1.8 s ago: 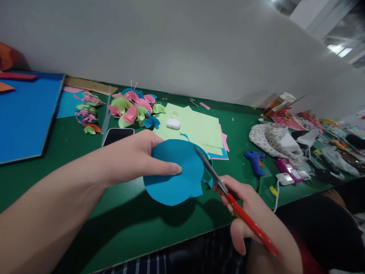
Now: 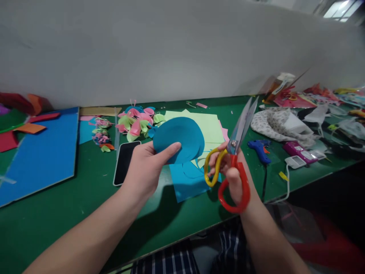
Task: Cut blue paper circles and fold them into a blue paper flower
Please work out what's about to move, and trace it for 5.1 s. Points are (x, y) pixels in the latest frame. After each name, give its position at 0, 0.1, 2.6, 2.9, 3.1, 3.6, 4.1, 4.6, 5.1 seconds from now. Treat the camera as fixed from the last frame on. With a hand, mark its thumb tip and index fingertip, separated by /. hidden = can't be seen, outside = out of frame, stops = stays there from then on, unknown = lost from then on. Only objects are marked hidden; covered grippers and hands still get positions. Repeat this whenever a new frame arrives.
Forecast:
stack of blue paper circles: (179, 140) (164, 130) (175, 142) (174, 141) (173, 141) (172, 140) (170, 139) (168, 139) (167, 142)
red and yellow handled scissors: (233, 153) (217, 170) hidden (207, 171) (208, 172) (209, 172) (211, 173) (213, 175) (217, 175)
left hand: (181, 145)/(178, 142) (167, 133)/(164, 130) (179, 146)/(178, 143) (179, 145)/(178, 142) (179, 145)/(177, 141) (178, 144)/(174, 143) (178, 143)/(170, 144) (175, 141)/(170, 144) (174, 142)/(169, 144)
right hand: (228, 169)/(221, 152) (229, 207)/(205, 164) unknown

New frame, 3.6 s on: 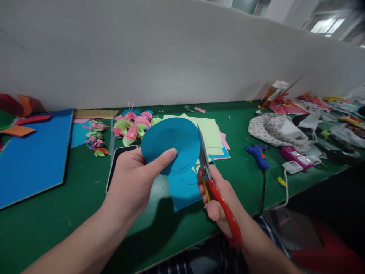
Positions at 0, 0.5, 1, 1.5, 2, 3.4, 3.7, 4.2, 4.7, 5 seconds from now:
stack of blue paper circles: (171, 146) (169, 145) (167, 145) (166, 148) (167, 150) (200, 178) (198, 172) (199, 172) (198, 171) (173, 144)
red and yellow handled scissors: (209, 180) (211, 181) (214, 182) (218, 183) (224, 186) (230, 160) (231, 158) (231, 159) (230, 159) (240, 167)
left hand: (177, 150)/(174, 149) (178, 149)/(169, 150) (175, 148)/(169, 151) (173, 149)/(168, 151) (173, 152)/(165, 159) (202, 180)/(191, 189) (201, 173)/(192, 180) (202, 173)/(195, 178) (202, 172)/(196, 175) (178, 147)/(174, 144)
right hand: (213, 215)/(197, 179) (205, 213)/(199, 180) (207, 216)/(202, 182) (220, 222)/(211, 188) (205, 220)/(224, 195) (211, 175)/(219, 163) (210, 170)/(220, 158) (209, 170)/(219, 159) (210, 168)/(219, 158) (256, 201)/(224, 165)

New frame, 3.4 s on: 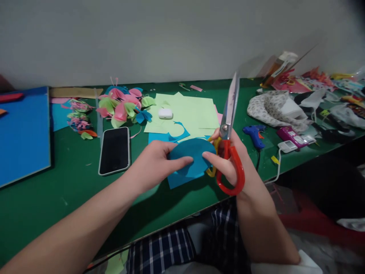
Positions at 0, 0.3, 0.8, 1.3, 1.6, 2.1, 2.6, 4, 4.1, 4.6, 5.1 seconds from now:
stack of blue paper circles: (193, 158) (191, 152) (192, 151) (191, 151) (161, 121) (125, 103) (153, 118) (165, 130) stops
red and yellow handled scissors: (225, 138) (227, 136) (227, 136) (226, 136) (236, 142) (197, 169) hidden (204, 159) stops
left hand: (196, 159)/(184, 168) (194, 152)/(185, 159) (196, 152)/(189, 158) (195, 151)/(189, 154) (166, 123)/(164, 121) (132, 100)/(133, 101) (156, 120)/(154, 116) (167, 135)/(166, 133) (167, 134)/(165, 134) stops
right hand: (205, 154)/(213, 141) (204, 149)/(215, 137) (203, 149)/(214, 138) (204, 147)/(214, 136) (252, 176)/(218, 143) (185, 223)/(187, 168) unknown

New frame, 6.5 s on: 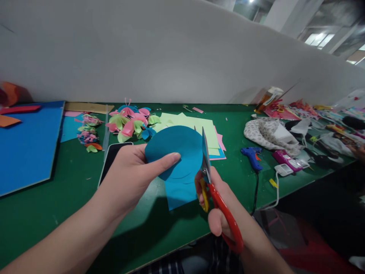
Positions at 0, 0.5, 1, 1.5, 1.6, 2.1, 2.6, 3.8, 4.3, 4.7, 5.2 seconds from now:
stack of blue paper circles: (175, 153) (172, 153) (169, 154) (168, 155) (168, 155) (169, 157) (170, 161) (191, 171) (191, 165) (191, 166) (185, 158)
red and yellow handled scissors: (209, 182) (209, 184) (210, 186) (213, 187) (213, 187) (217, 188) (223, 192) (225, 159) (227, 158) (221, 159) (229, 157)
left hand: (179, 155)/(176, 157) (176, 158)/(172, 161) (174, 158)/(169, 162) (173, 158)/(167, 164) (173, 159)/(167, 164) (172, 160)/(167, 165) (174, 166)/(167, 169) (195, 173)/(186, 180) (195, 165)/(188, 171) (195, 165)/(191, 169) (187, 156)/(183, 159)
right hand: (219, 235)/(196, 183) (209, 233)/(199, 185) (206, 232)/(201, 189) (192, 228)/(206, 192) (193, 230)/(207, 193) (199, 226)/(216, 197) (208, 235)/(219, 200) (205, 167)/(215, 158) (204, 162)/(217, 156) (199, 166)/(211, 158) (209, 161)/(220, 156)

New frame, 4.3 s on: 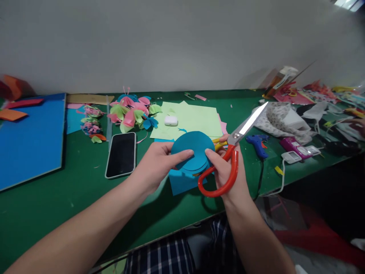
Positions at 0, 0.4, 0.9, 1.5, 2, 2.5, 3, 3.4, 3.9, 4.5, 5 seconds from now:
stack of blue paper circles: (192, 152) (193, 154) (186, 146) (142, 113) (164, 128) (167, 131) (168, 131) (168, 131) (167, 130) (165, 129) (164, 128)
red and yellow handled scissors: (230, 145) (224, 146) (233, 143) (203, 172) (196, 160) (194, 161) (195, 162) (196, 162) (198, 163) (199, 164) (201, 166)
left hand: (196, 152)/(189, 159) (196, 152)/(192, 156) (188, 143)/(184, 146) (144, 110)/(145, 111) (162, 131)/(160, 132) (167, 134)/(165, 136) (168, 136)/(166, 136) (168, 135)/(166, 134) (167, 133)/(166, 130) (167, 133)/(165, 133) (166, 129)/(164, 131)
right hand: (206, 150)/(219, 143) (201, 153)/(213, 145) (211, 148)/(223, 142) (192, 177)/(188, 172) (197, 204)/(183, 160) (194, 203)/(182, 157) (196, 201)/(182, 157) (196, 200)/(182, 162) (197, 180)/(184, 160) (193, 173)/(186, 161) (199, 196)/(191, 167)

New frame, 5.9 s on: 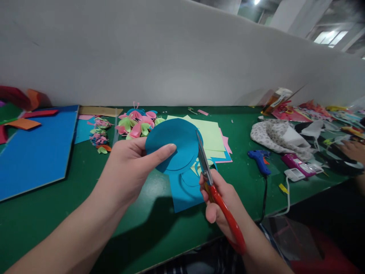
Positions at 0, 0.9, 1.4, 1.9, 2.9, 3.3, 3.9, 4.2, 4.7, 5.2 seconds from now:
stack of blue paper circles: (173, 146) (172, 148) (172, 150) (175, 156) (180, 163) (180, 164) (179, 166) (179, 168) (179, 170) (179, 174)
red and yellow handled scissors: (210, 184) (215, 187) (218, 188) (218, 188) (218, 188) (218, 189) (220, 190) (221, 191) (224, 193) (230, 195)
left hand: (176, 147)/(174, 149) (176, 148)/(172, 151) (175, 149)/(171, 151) (180, 154)/(172, 160) (184, 162)/(178, 166) (183, 164)/(177, 167) (183, 166)/(178, 168) (183, 166)/(178, 171) (184, 168)/(177, 173) (183, 173)/(170, 182)
right hand: (194, 213)/(200, 188) (207, 217)/(206, 190) (212, 217)/(211, 193) (213, 212)/(204, 189) (211, 213)/(211, 194) (224, 230)/(209, 192) (212, 208)/(211, 194) (208, 198)/(216, 196) (208, 216)/(217, 200) (219, 238)/(226, 201)

